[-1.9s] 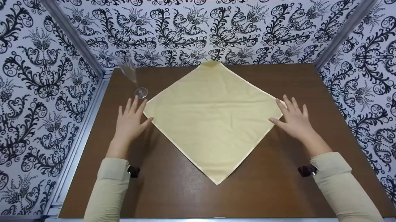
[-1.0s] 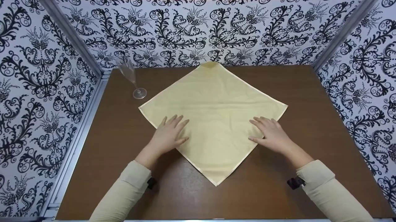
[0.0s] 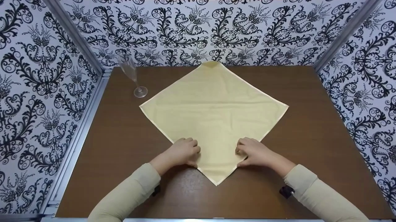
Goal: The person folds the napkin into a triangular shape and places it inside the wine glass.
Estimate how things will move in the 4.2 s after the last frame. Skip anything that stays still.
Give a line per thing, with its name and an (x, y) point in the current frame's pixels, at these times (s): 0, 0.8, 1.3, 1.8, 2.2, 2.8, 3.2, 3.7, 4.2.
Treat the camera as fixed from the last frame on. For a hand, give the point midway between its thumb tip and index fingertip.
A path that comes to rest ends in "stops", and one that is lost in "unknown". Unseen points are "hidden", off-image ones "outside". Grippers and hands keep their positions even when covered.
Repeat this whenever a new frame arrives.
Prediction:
left hand: (198, 162) (197, 155) (197, 151) (197, 147) (197, 147) (195, 149) (195, 152) (194, 158) (193, 161)
right hand: (238, 162) (242, 158) (242, 153) (238, 150) (230, 147) (230, 147) (231, 151) (232, 154) (232, 155)

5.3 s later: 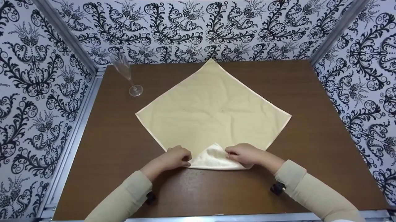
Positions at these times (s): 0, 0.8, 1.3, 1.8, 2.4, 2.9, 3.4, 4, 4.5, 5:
left hand: (190, 166) (191, 153) (188, 142) (184, 144) (184, 146) (183, 150) (182, 154) (182, 149) (179, 141) (175, 132)
right hand: (231, 158) (229, 147) (228, 129) (227, 123) (230, 132) (231, 136) (231, 143) (228, 130) (227, 115) (226, 104)

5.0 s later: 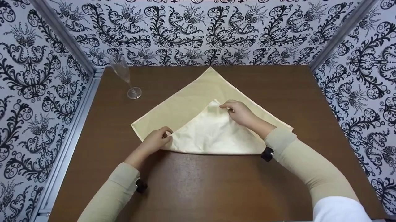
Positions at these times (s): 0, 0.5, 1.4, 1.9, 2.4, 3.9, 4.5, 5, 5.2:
pale yellow cloth napkin: (210, 120) (211, 117) (210, 111) (210, 109) stops
left hand: (174, 137) (170, 132) (156, 123) (148, 122) (146, 119) (145, 116) (148, 111) (158, 115) (164, 118)
right hand: (225, 110) (220, 103) (217, 89) (216, 84) (215, 81) (215, 77) unknown

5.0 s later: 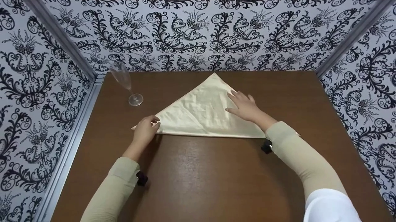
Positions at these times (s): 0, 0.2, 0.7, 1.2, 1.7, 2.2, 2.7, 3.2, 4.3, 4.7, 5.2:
pale yellow cloth napkin: (214, 113) (214, 113) (214, 113) (214, 113) (214, 113) (214, 113) (215, 115) (215, 114) (225, 111) (229, 110) (230, 110)
left hand: (160, 124) (166, 127) (179, 134) (178, 141) (169, 143) (159, 141) (151, 139) unknown
right hand: (228, 103) (230, 110) (237, 129) (248, 143) (264, 147) (277, 146) (281, 145) (282, 143) (294, 126) (297, 121) (295, 119)

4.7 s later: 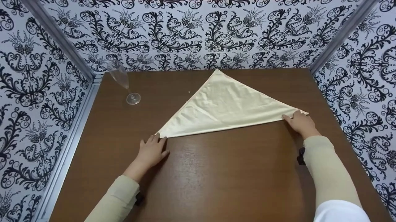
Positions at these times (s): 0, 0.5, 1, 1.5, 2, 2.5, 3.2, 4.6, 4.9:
pale yellow cloth napkin: (225, 107) (226, 107) (227, 107) (227, 107) (227, 107) (227, 106) (231, 106) (237, 108) (237, 109)
left hand: (169, 146) (172, 147) (171, 147) (170, 145) (170, 146) (172, 149) (183, 158) (203, 149) (205, 132)
right hand: (291, 116) (290, 114) (268, 119) (254, 127) (242, 135) (243, 134) (253, 127) (257, 123) (257, 123)

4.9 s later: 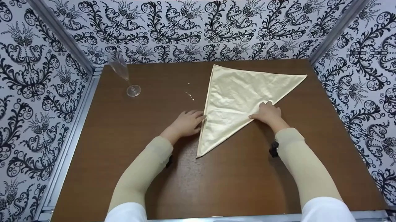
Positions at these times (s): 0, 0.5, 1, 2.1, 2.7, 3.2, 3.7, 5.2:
pale yellow cloth napkin: (237, 99) (237, 99) (237, 99) (237, 99) (235, 99) (233, 99) (233, 101) (247, 106)
left hand: (205, 123) (209, 113) (208, 116) (207, 114) (207, 115) (206, 117) (208, 122) (227, 135)
right hand: (256, 113) (256, 113) (256, 113) (233, 135) (230, 138) (234, 138) (241, 136) (258, 135)

